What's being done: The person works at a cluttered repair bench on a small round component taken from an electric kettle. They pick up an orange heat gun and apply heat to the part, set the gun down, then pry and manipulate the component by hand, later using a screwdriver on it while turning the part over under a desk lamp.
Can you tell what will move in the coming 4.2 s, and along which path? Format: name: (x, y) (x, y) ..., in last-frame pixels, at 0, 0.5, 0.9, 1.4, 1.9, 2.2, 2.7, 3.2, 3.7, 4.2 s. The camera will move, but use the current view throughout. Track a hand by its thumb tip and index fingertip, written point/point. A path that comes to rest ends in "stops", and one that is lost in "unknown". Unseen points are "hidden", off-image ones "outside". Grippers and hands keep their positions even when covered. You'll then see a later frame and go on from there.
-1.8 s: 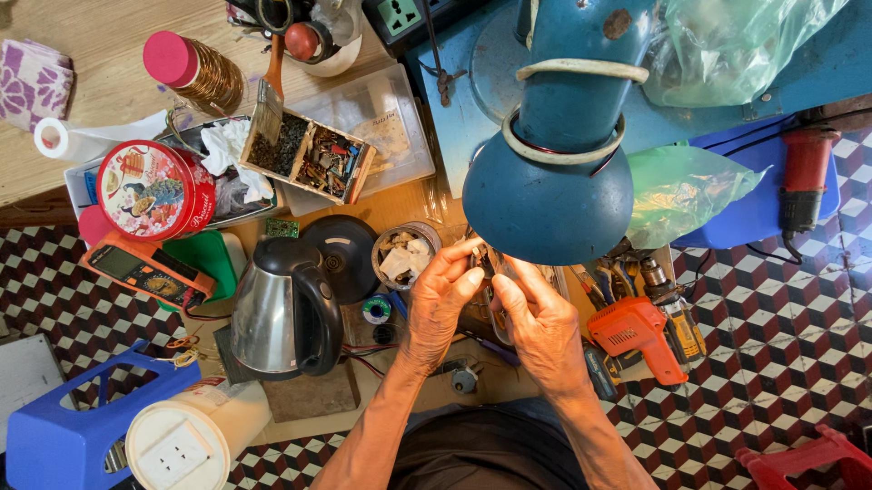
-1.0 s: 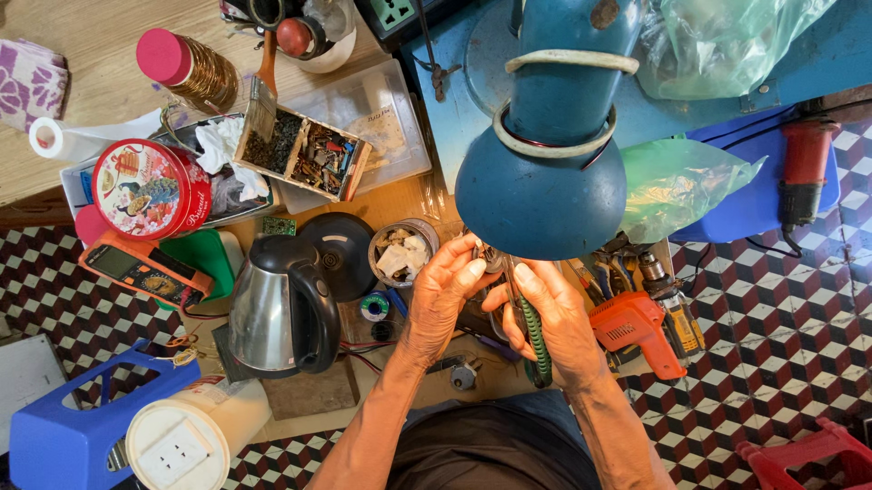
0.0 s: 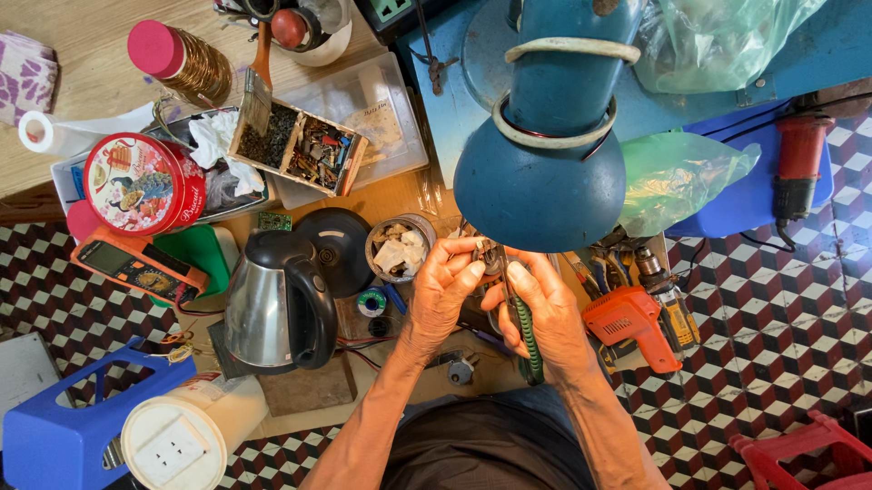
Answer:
small round kettle connector: (488, 253) (482, 252) (481, 253) (479, 254) (478, 255) (480, 255) (479, 257) (473, 257) (469, 258) (368, 318)
green-handled hand tool: (523, 321) (519, 325) (517, 326) (517, 325) (511, 318) (521, 321) (538, 326) (543, 327) (541, 319) hidden
left hand: (478, 265)/(482, 243) (470, 261)/(477, 240) (468, 264)/(474, 244) (468, 266)/(474, 244) (472, 269)/(476, 248) (475, 267)/(476, 245) (461, 258)/(470, 241) (452, 256)/(467, 242) (446, 259)/(457, 242) (350, 322)/(357, 305)
right hand: (518, 265)/(495, 249) (500, 284)/(501, 240) (496, 285)/(500, 242) (498, 282)/(499, 240) (498, 279)/(499, 239) (500, 275)/(502, 239) (542, 267)/(522, 244) (547, 268)/(517, 269) (542, 265)/(529, 266) (544, 267)/(558, 244)

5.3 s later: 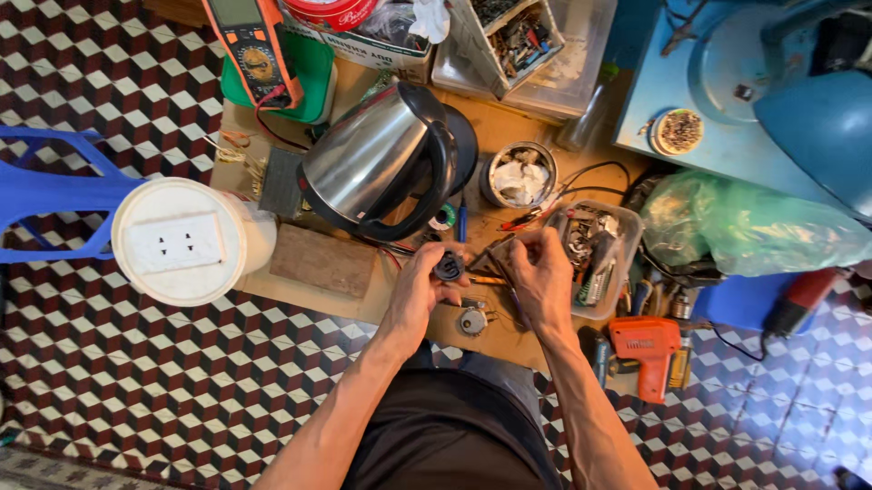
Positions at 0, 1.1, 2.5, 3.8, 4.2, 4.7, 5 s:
small round kettle connector: (448, 267) (544, 238) (585, 243) (577, 240) (573, 244) stops
left hand: (435, 247)/(461, 248) (580, 225)/(573, 232) (605, 223)/(600, 233) (576, 214)/(596, 224) (572, 223)/(579, 230) (576, 241)/(576, 227) (571, 241)/(570, 225)
right hand: (516, 244)/(521, 242) (618, 242)/(602, 233) (618, 230)/(606, 225) (597, 254)/(581, 255) (590, 261)/(578, 263) (598, 253)/(583, 258) (596, 258)/(582, 256)

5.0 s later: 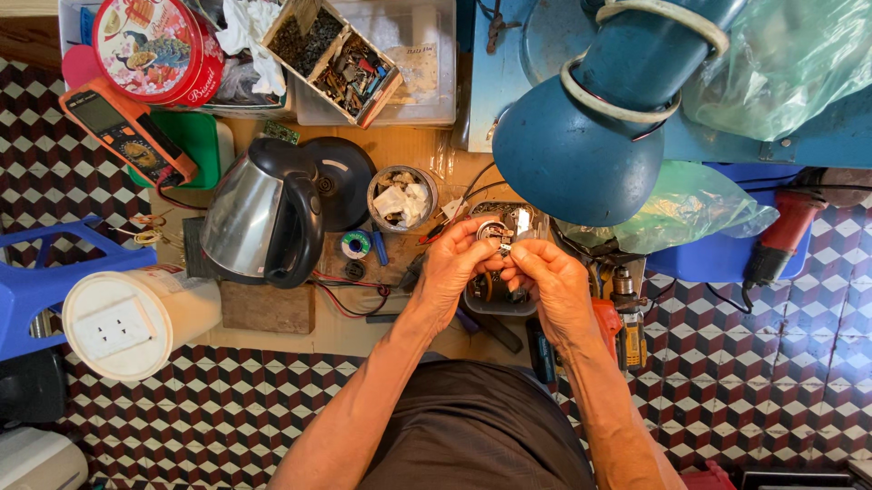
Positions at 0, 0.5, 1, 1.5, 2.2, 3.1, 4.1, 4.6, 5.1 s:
small round kettle connector: (495, 238) (494, 239) (491, 238) (487, 240) (480, 246) (480, 240) (479, 224) stops
left hand: (491, 241)/(495, 221) (492, 241)/(492, 221) (482, 245)/(492, 221) (476, 247)/(488, 225) (481, 250)/(481, 232) (483, 243)/(485, 221) (463, 229)/(486, 235) (457, 228)/(475, 246) (462, 232)/(489, 214)
right hand: (523, 251)/(512, 250) (518, 247)/(508, 249) (516, 248)/(510, 248) (512, 248)/(508, 250) (506, 250)/(503, 253) (505, 240)/(502, 239) (501, 228)/(499, 230) stops

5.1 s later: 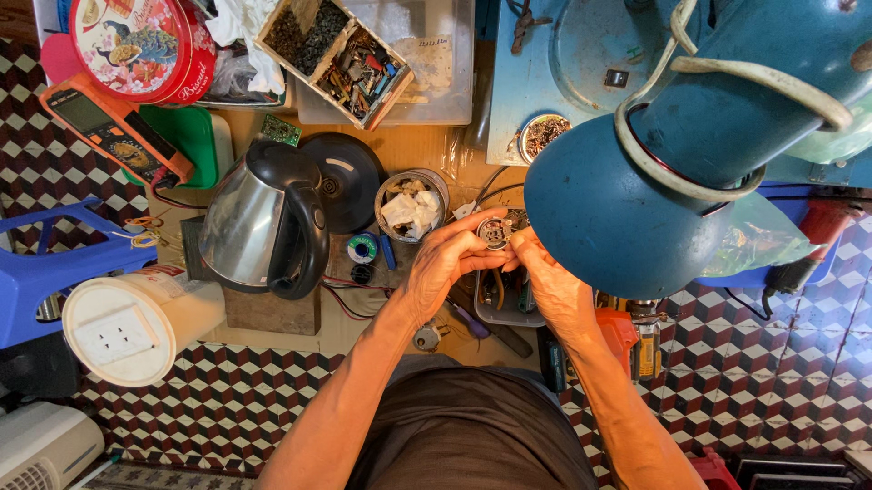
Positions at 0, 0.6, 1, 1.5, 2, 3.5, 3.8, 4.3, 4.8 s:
small round kettle connector: (495, 233) (492, 236) (489, 237) (485, 242) (447, 289) (383, 291) (458, 222) (526, 194) (528, 206)
left hand: (475, 240)/(502, 218) (479, 243)/(501, 218) (489, 243)/(501, 219) (489, 250)/(499, 223) (451, 297)/(458, 272) (387, 300)/(400, 276) (464, 233)/(474, 208) (532, 202)/(541, 175) (535, 213)/(540, 184)
right hand: (516, 240)/(514, 240) (515, 244)/(510, 243) (514, 242)/(511, 242) (510, 248)/(508, 248) (474, 289)/(473, 292) (443, 233)/(452, 229) (524, 249)/(522, 243) (576, 212)/(575, 200) (569, 217)/(569, 206)

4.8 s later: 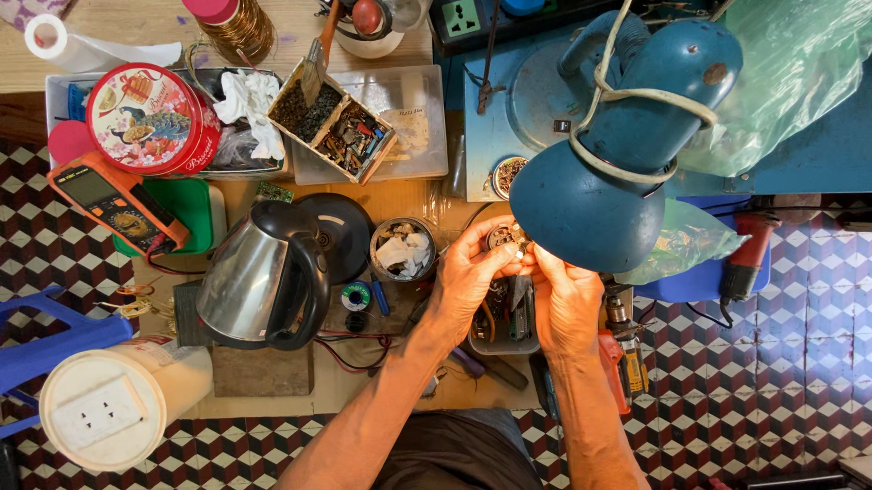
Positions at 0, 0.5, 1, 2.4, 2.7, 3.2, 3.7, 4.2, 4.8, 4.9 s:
small round kettle connector: (505, 241) (507, 240) (512, 243) (514, 245) (515, 245) (516, 245) (516, 247) (439, 257) (361, 275) (359, 280)
left hand: (512, 246)/(512, 221) (500, 253)/(504, 221) (512, 259)/(512, 224) (515, 263)/(512, 226) (516, 263)/(513, 229) (517, 263)/(516, 229) (515, 264)/(516, 230) (436, 272)/(439, 241) (360, 288)/(362, 257) (357, 294)/(358, 263)
right hand: (543, 246)/(541, 236) (535, 244)/(536, 231) (534, 243)/(535, 234) (535, 245)/(536, 235) (536, 246)/(538, 235) (535, 249)/(537, 235) (538, 256)/(540, 239) (574, 275)/(571, 264) (464, 280)/(466, 268) (430, 267)/(447, 247)

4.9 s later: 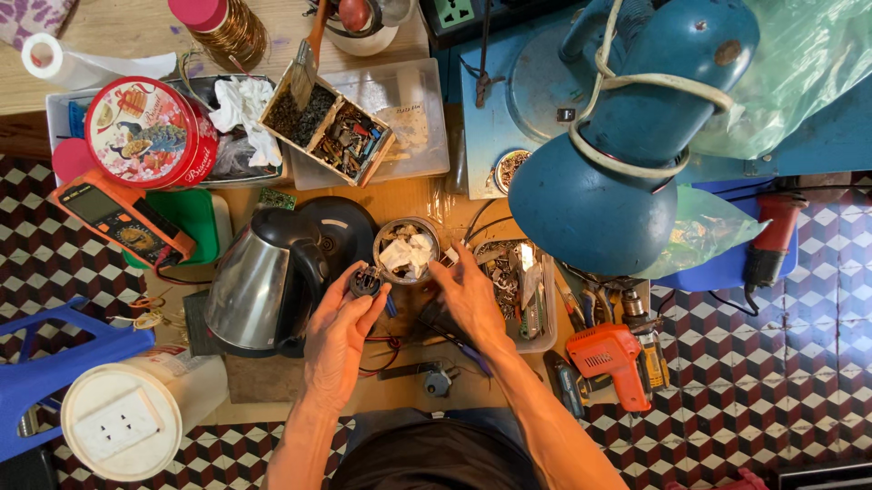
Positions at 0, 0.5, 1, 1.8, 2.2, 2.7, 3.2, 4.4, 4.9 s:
small round kettle connector: (365, 283) (373, 276) (383, 278) (388, 282) (431, 248) (493, 242) (503, 243) (520, 249) (520, 250)
stainless steel electric kettle: (263, 284) (263, 284) (263, 284) (274, 295) (278, 301) (284, 319) stops
left hand: (364, 297)/(364, 265) (370, 292)/(372, 261) (382, 292)/(384, 263) (388, 295)/(389, 268) (430, 265)/(429, 236) (494, 264)/(490, 225) (503, 263)/(501, 222) (519, 268)/(518, 227) (518, 270)/(515, 230)
right hand: (438, 265)/(454, 244) (456, 254)/(466, 243) (477, 221)/(481, 225) (482, 230)/(487, 230) (489, 241)/(490, 240) (539, 246)/(528, 243) (549, 252)/(538, 248) stops

